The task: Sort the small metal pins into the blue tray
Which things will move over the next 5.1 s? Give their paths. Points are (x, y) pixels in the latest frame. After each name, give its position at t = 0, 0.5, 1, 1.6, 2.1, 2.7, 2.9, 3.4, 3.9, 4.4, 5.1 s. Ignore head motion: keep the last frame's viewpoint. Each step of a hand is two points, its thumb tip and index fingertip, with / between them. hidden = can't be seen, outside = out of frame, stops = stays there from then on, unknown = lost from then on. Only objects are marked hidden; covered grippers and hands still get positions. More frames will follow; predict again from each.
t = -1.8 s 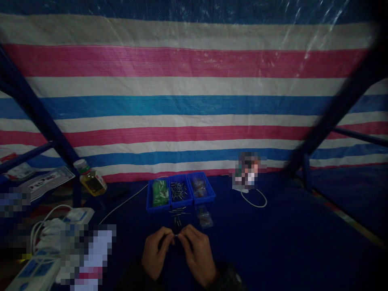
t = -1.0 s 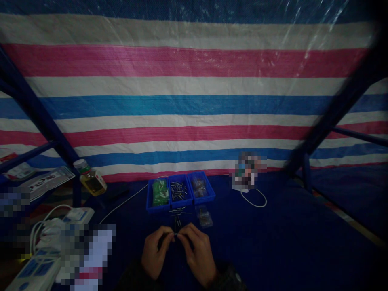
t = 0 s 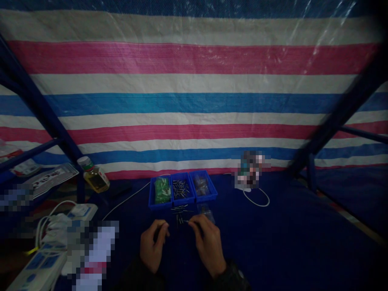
small metal pin: (187, 221) (187, 206) hidden hidden hidden hidden hidden hidden hidden hidden hidden
left hand: (167, 225)/(170, 231) (168, 224)/(170, 230) (169, 225)/(171, 230) (176, 231)/(179, 232) (176, 233)/(178, 239) (177, 234)/(179, 240) (176, 232)/(178, 238) (176, 231)/(177, 240) stops
right hand: (192, 220)/(188, 223) (192, 204)/(188, 205) (190, 210)/(185, 213) (181, 235)/(178, 237) (182, 233)/(180, 241) (183, 233)/(180, 238) (183, 233)/(178, 234) (183, 234)/(178, 236) (184, 233)/(179, 237) (185, 233)/(181, 238) (186, 229)/(183, 237)

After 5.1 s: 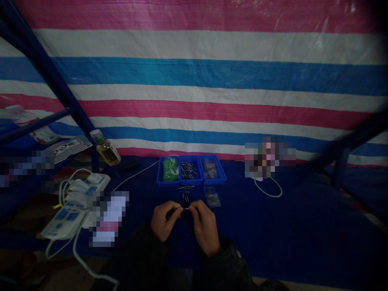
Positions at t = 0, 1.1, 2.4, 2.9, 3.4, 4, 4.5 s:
small metal pin: (186, 209) (185, 208) (169, 195) (180, 196) (171, 190) (169, 181) (183, 196)
left hand: (183, 208)/(182, 216) (182, 207)/(182, 215) (166, 195)/(170, 205) (178, 212)/(188, 215) (170, 191)/(179, 193) (167, 180)/(179, 188) (182, 198)/(185, 202)
right hand: (192, 206)/(188, 213) (192, 207)/(188, 211) (179, 217)/(181, 223) (167, 236)/(179, 214) (157, 241)/(174, 202) (159, 246)/(173, 212) (186, 194)/(181, 193)

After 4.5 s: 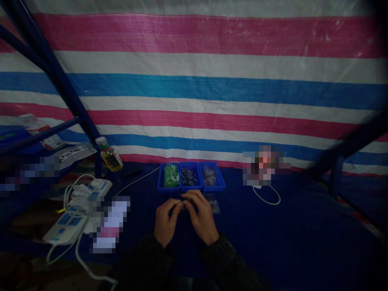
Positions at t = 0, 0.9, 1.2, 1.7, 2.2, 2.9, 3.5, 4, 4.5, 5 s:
left hand: (182, 203)/(185, 208) (176, 203)/(180, 206) (176, 203)/(180, 208) (176, 203)/(178, 199) (183, 208)/(185, 212) (185, 210)/(186, 216) stops
right hand: (187, 200)/(182, 198) (190, 201)/(187, 204) (190, 203)/(188, 206) (187, 207)/(184, 208) (190, 213)/(181, 211) (193, 211)/(186, 212) (192, 212)/(186, 215) stops

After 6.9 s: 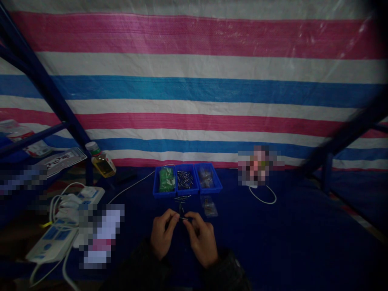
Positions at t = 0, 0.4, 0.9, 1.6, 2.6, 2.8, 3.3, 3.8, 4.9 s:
left hand: (179, 215)/(179, 225) (179, 214)/(179, 225) (178, 215)/(179, 225) (178, 214)/(179, 225) (171, 211)/(173, 222) (171, 211)/(173, 221) (177, 213)/(179, 217) (179, 215)/(180, 224) (180, 217)/(182, 224)
right hand: (186, 221)/(183, 219) (186, 220)/(183, 221) (187, 220)/(183, 221) (188, 219)/(185, 225) (187, 212)/(186, 212) (191, 210)/(189, 213) (188, 215)/(183, 217) (187, 218)/(180, 218) (188, 218)/(182, 219)

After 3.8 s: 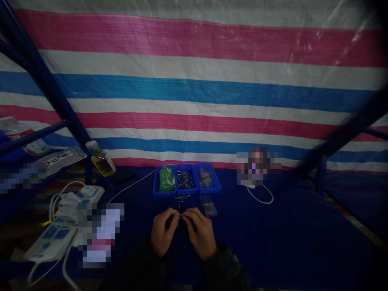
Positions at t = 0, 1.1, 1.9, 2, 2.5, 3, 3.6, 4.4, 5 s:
small metal pin: (181, 214) (182, 215) (183, 216) (182, 216) (182, 217) (184, 217) (185, 196) hidden hidden
small metal pin: (179, 206) (179, 206) (179, 206) (179, 206) (179, 206) (179, 206) (179, 206) (179, 212) (183, 215)
left hand: (180, 214)/(180, 223) (180, 216)/(182, 223) (179, 215)/(180, 223) (179, 215)/(179, 224) (182, 217)/(183, 226) (183, 218)/(184, 224) (174, 211)/(176, 214) (177, 211)/(179, 211) (183, 215)/(183, 220)
right hand: (187, 217)/(180, 217) (188, 217)/(182, 217) (191, 216)/(185, 220) (191, 215)/(185, 218) (189, 218)/(182, 219) (190, 216)/(185, 222) (190, 195)/(186, 192) (185, 213)/(177, 214) (189, 215)/(180, 214)

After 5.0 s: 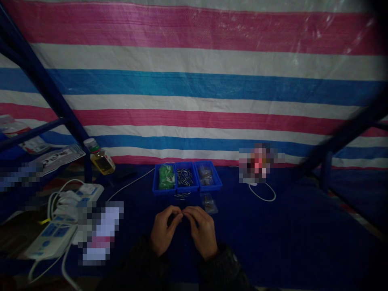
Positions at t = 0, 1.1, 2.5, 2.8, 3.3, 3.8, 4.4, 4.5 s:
right hand: (188, 213)/(180, 213) (188, 214)/(184, 220) (189, 215)/(184, 218) (190, 214)/(186, 216) (188, 215)/(185, 218) (188, 215)/(185, 217) (189, 214)/(186, 223) (188, 214)/(186, 221)

